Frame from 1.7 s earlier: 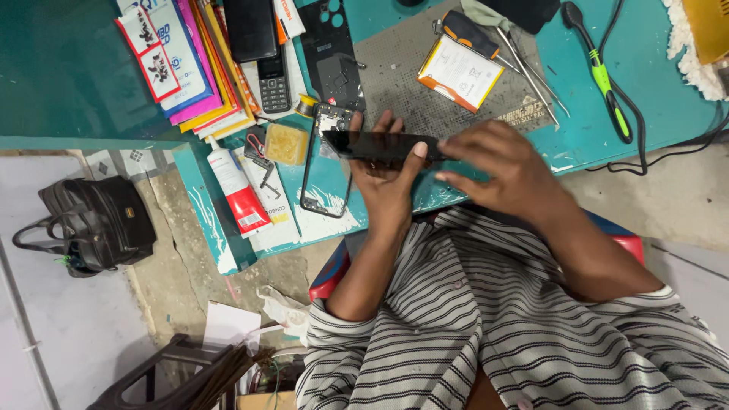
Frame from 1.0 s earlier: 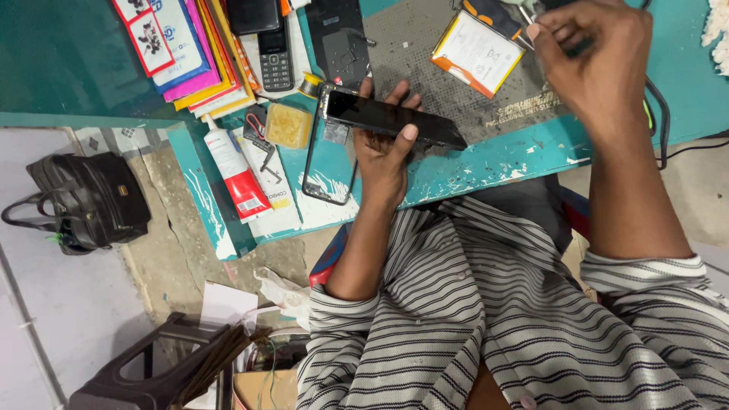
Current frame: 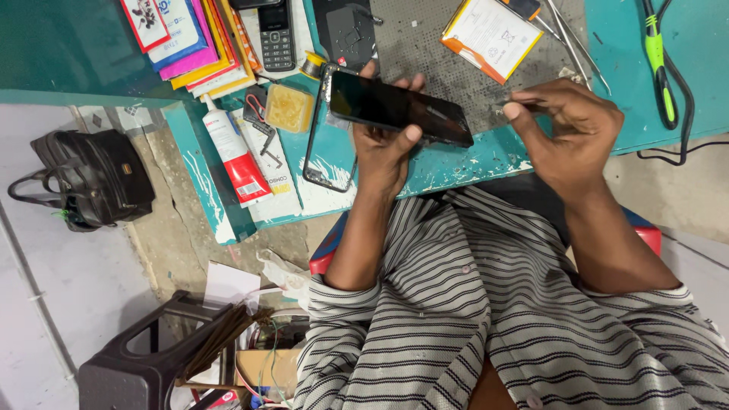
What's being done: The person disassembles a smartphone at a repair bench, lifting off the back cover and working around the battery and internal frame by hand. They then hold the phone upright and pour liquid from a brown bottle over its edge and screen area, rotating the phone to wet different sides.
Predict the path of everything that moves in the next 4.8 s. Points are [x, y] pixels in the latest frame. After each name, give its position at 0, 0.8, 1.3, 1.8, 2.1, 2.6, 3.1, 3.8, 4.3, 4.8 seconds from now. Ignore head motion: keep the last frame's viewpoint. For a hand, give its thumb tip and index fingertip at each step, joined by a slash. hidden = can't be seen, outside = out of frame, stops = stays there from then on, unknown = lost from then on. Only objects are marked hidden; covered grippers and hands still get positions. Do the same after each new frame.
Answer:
black smartphone screen assembly: [400, 109] [469, 92] [455, 87] [453, 98] [468, 97] [470, 100] [475, 100] [481, 97] stops
thin metal pry tool: [527, 102] [567, 52] [568, 73] [578, 101] [602, 131] [591, 150] [588, 132] [583, 107] [582, 112] hidden
left hand: [423, 131]/[373, 66] [475, 127]/[417, 57] [462, 100]/[381, 62] [450, 92]/[385, 68] [466, 88]/[410, 66] [469, 89]/[411, 68] [473, 90]/[413, 67] [474, 85]/[427, 60] stops
right hand: [513, 105]/[520, 98] [562, 52]/[559, 46] [570, 71]/[568, 68] [571, 105]/[577, 97] [580, 129]/[595, 125] [562, 129]/[580, 134] [535, 137]/[547, 145] [570, 109]/[584, 109] [563, 112]/[575, 112] [559, 116]/[565, 122]

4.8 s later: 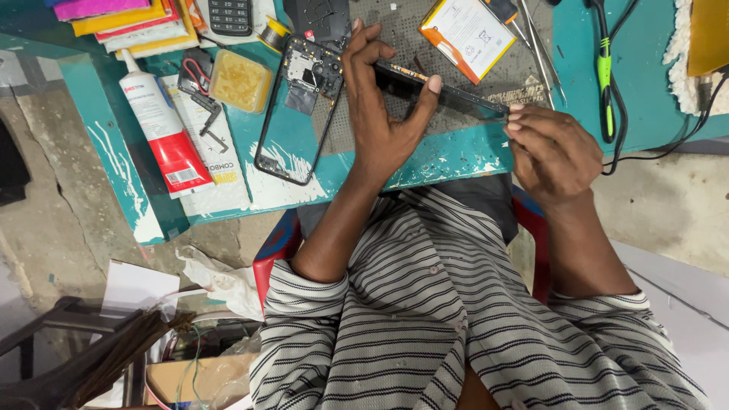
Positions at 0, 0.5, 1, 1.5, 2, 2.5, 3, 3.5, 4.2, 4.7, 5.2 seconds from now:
black smartphone screen assembly: [441, 93] [444, 83] [464, 76] [478, 75] [440, 89] [420, 96] stops
thin metal pry tool: hidden hidden hidden [563, 90] [528, 113] [515, 113] hidden hidden [500, 122] [514, 117] [513, 116]
left hand: [435, 82]/[392, 51] [440, 69]/[397, 42] [460, 64]/[414, 34] [472, 65]/[426, 29] [434, 79]/[392, 51] [411, 84]/[370, 59] stops
right hand: [510, 122]/[516, 129] [509, 116]/[505, 104] [530, 95]/[531, 89] [549, 91]/[554, 85] [514, 111]/[521, 109] [492, 114]/[499, 104] [486, 127]/[496, 131] [483, 131]/[484, 134] [492, 123]/[494, 120] [495, 120]/[500, 113] [492, 118]/[497, 108]

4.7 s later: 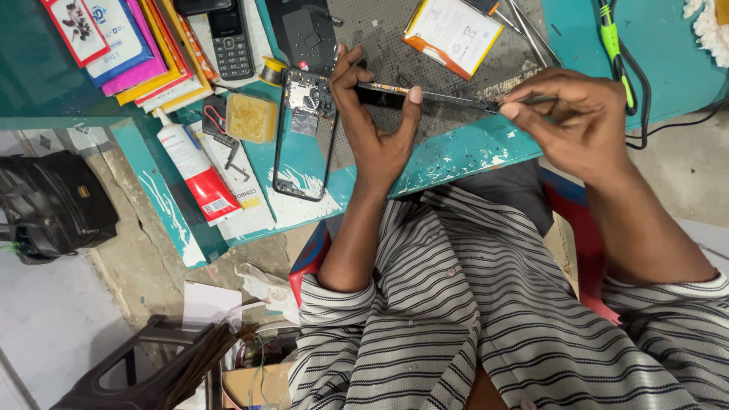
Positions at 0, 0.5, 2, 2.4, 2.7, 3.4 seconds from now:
black smartphone screen assembly: [426, 98] [425, 98] [419, 99] [412, 95] stops
thin metal pry tool: [529, 101] [526, 101] [519, 96] [519, 94] [516, 95] [507, 106]
left hand: [415, 90]/[372, 73] [414, 89]/[371, 73] [414, 95]/[377, 75] [474, 142]/[454, 116] [477, 145]/[457, 115] [472, 130]/[461, 99]
right hand: [509, 108]/[513, 99] [504, 107]/[507, 96] [500, 104]/[500, 92] [500, 104]/[500, 93] [497, 104]/[497, 91] [503, 108]/[507, 96]

